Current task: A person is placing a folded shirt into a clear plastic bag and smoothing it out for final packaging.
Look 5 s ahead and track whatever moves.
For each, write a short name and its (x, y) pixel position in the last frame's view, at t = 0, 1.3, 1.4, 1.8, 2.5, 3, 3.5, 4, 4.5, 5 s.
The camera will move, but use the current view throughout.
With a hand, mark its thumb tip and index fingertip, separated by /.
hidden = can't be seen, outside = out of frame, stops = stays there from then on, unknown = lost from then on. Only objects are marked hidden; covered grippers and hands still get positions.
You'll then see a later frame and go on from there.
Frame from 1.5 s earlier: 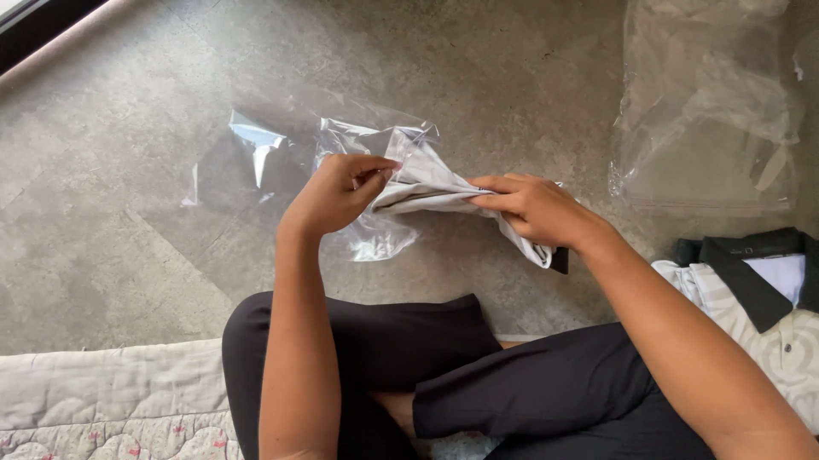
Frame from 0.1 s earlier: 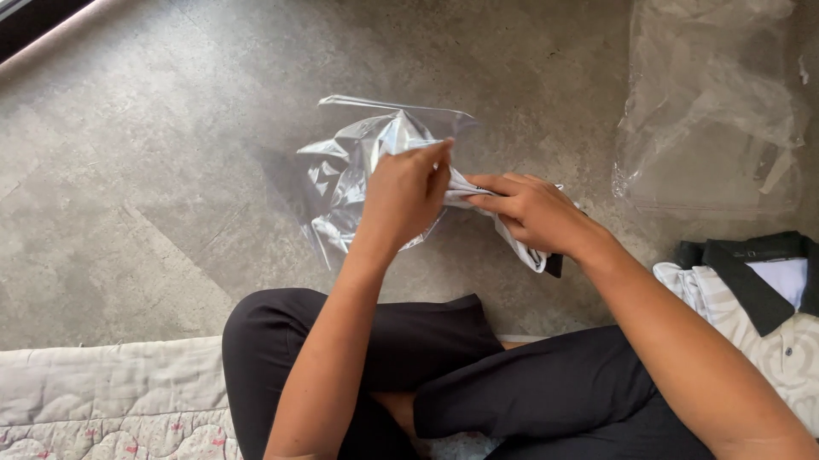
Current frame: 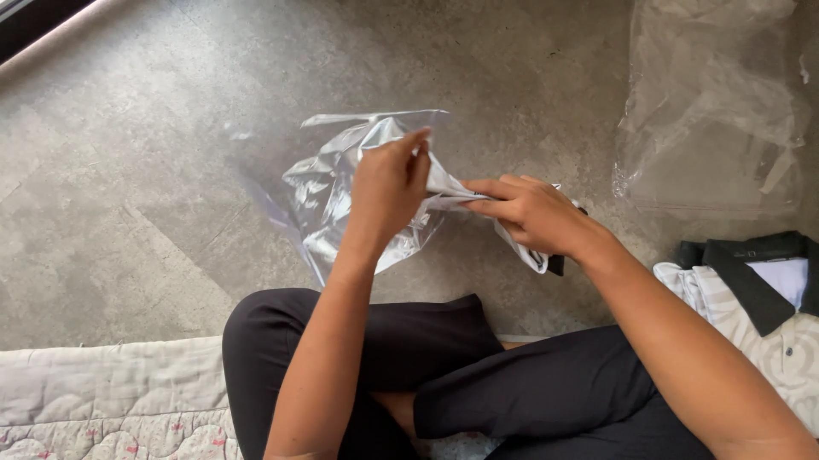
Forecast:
folded grey polo shirt with black collar: (454, 194) (440, 204) (438, 205) (434, 212) (436, 216) (433, 215) (426, 224) (425, 227) (425, 225) (423, 231)
clear plastic bag: (352, 189) (401, 194) (399, 198) (384, 211) (402, 211) (409, 211) (418, 219) (423, 222) stops
left hand: (423, 155)/(429, 139) (510, 216)/(522, 199) (513, 214)/(525, 193) (515, 210)/(526, 183) (530, 234)/(537, 206) (541, 241)/(554, 214) (557, 255)/(570, 232) (561, 258)/(569, 235) (560, 248)/(562, 218) (390, 190)/(378, 177)
right hand: (494, 210)/(476, 210) (495, 219)/(498, 225) (493, 220)/(494, 225) (494, 217)/(489, 214) (466, 221)/(453, 205) (467, 228)/(447, 210) (471, 247)/(442, 241) (461, 244)/(435, 239) (479, 261)/(432, 234) (438, 235)/(418, 226)

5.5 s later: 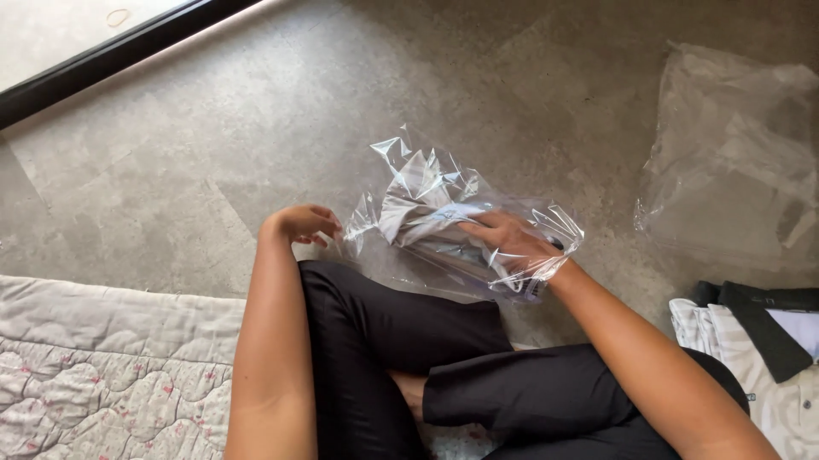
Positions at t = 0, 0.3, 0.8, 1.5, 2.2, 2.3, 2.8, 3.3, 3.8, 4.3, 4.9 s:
clear plastic bag: (450, 225) (447, 223) (446, 219) (446, 216) (443, 217) stops
left hand: (333, 230)/(337, 233) (326, 227)/(325, 227) (332, 212)/(331, 209) (346, 176)/(347, 178) (346, 179)/(348, 181) (347, 180)/(349, 182) (347, 179)/(348, 181) (344, 178)/(345, 180) (342, 179)/(343, 180) (341, 183)/(341, 182) (340, 187)/(340, 186)
right hand: (480, 237)/(452, 226) (486, 237)/(460, 228) (487, 227)/(459, 221) (493, 227)/(468, 222) (491, 246)/(458, 225) (479, 242)/(458, 222) (482, 235)/(469, 201) (487, 228)/(470, 216) (496, 233)/(495, 190) (505, 246)/(491, 211) (602, 199)/(601, 190)

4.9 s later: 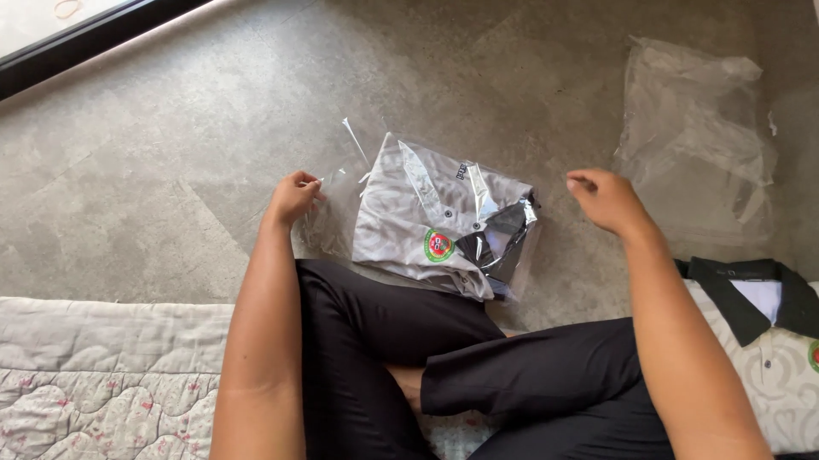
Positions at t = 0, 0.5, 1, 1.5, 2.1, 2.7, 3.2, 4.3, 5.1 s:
folded grey polo shirt with black collar: (440, 217) (444, 217) (446, 218) (448, 217) (450, 209) (459, 198) (461, 198) (473, 184) (472, 192)
clear plastic bag: (420, 213) (423, 212) (426, 212) (430, 208) (431, 200) (452, 182) (457, 185) (474, 170) (466, 180)
left hand: (318, 186)/(318, 186) (323, 183)/(325, 182) (324, 183)/(328, 184) (325, 180)/(327, 180) (323, 171)/(324, 171) (409, 86)/(403, 66) (395, 174)/(379, 189) (433, 239)/(433, 224) (439, 247)/(442, 224)
right hand: (572, 185)/(571, 178) (542, 178)/(540, 179) (541, 176)/(541, 175) (542, 181)/(540, 178) (537, 186)/(538, 180) (535, 219)/(539, 224) (533, 191)/(533, 192) (484, 271)/(467, 264) (428, 235)/(427, 204)

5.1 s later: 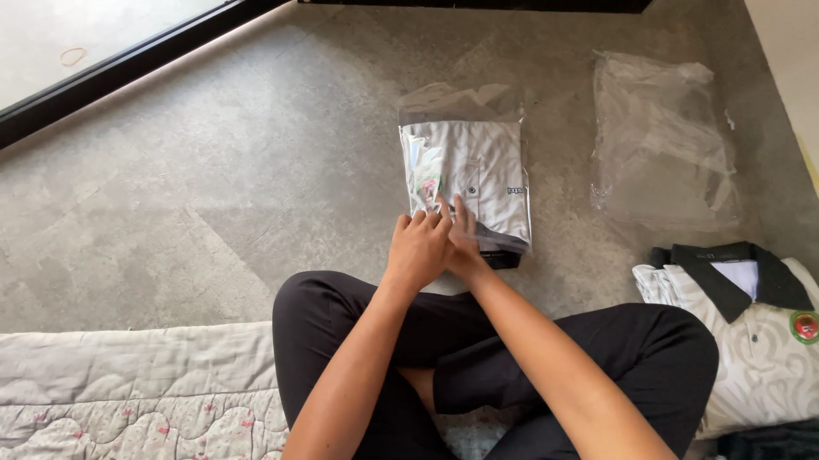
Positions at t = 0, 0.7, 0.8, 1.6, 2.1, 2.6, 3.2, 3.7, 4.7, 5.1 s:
folded grey polo shirt with black collar: (467, 192) (471, 187) (469, 184) (464, 145) stops
clear plastic bag: (466, 175) (468, 168) (467, 167) (467, 153) stops
left hand: (445, 239)/(447, 217) (439, 251)/(441, 237) (438, 251)/(443, 235) (451, 237)/(455, 230) (455, 235)/(453, 231) (455, 238)/(459, 227) (456, 238)/(454, 232) (457, 239)/(455, 236) stops
right hand: (429, 234)/(426, 205) (432, 227)/(437, 194) (430, 225)/(436, 194) (425, 182)/(433, 150) (425, 179)/(436, 151) (422, 189)/(427, 171) (414, 213)/(429, 185) (454, 204)/(466, 193) (470, 192)/(491, 174) (437, 201)/(448, 174)

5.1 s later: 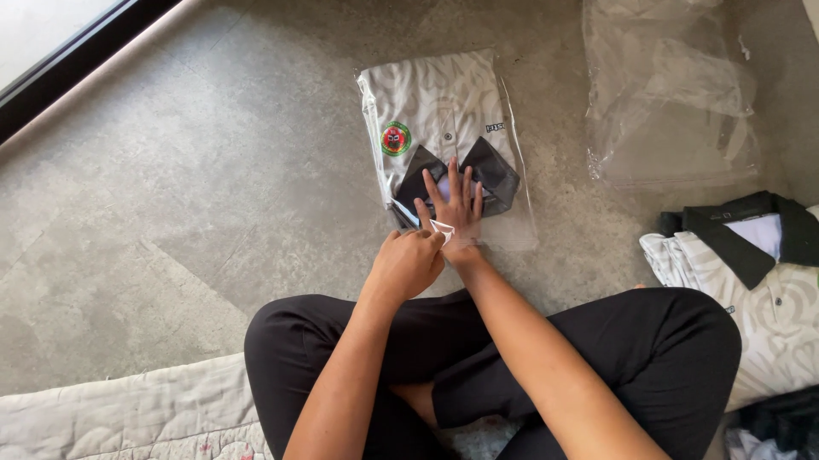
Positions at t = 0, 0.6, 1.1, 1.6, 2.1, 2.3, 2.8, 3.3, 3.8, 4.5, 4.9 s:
folded grey polo shirt with black collar: (439, 138) (438, 136) (438, 142) (433, 137) (434, 138) (433, 136) (438, 146) (438, 146) (438, 146) (435, 156) (438, 155)
clear plastic bag: (444, 152) (444, 150) (442, 152) (439, 153) (438, 154) (437, 152) (443, 161) (440, 167) (438, 168) (439, 175) (442, 175)
left hand: (438, 254)/(437, 248) (430, 257)/(436, 243) (425, 259)/(435, 245) (431, 259)/(437, 244) (429, 258)/(434, 249) (429, 259)/(434, 250) (434, 262)/(430, 258) (381, 234)/(367, 235) (384, 232)/(387, 242) (384, 256)/(363, 248) (433, 241)/(406, 203)
right hand: (415, 201)/(424, 170) (412, 204)/(425, 170) (413, 211)/(426, 178) (409, 205)/(422, 172) (411, 203)/(424, 170) (409, 203)/(422, 169) (426, 278)/(438, 239) (530, 212)/(533, 210) (529, 218)/(528, 221) (530, 229)/(546, 231) (476, 221)/(479, 182)

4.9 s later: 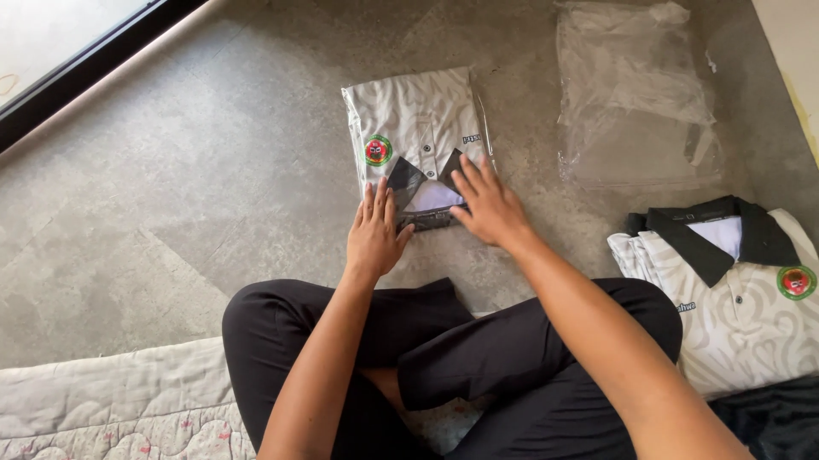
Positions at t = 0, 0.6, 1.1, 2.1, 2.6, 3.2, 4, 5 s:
left hand: (413, 228)/(389, 191) (417, 225)/(389, 194) (420, 170)/(391, 144) (414, 116)/(387, 88) (415, 117)/(387, 91) (415, 119)/(387, 93) (414, 117)/(388, 91) (416, 238)/(397, 197)
right hand: (453, 210)/(457, 173) (449, 214)/(461, 179) (435, 176)/(445, 147) (419, 119)/(429, 90) (419, 119)/(431, 91) (419, 120)/(429, 91) (418, 117)/(430, 92) (469, 229)/(474, 188)

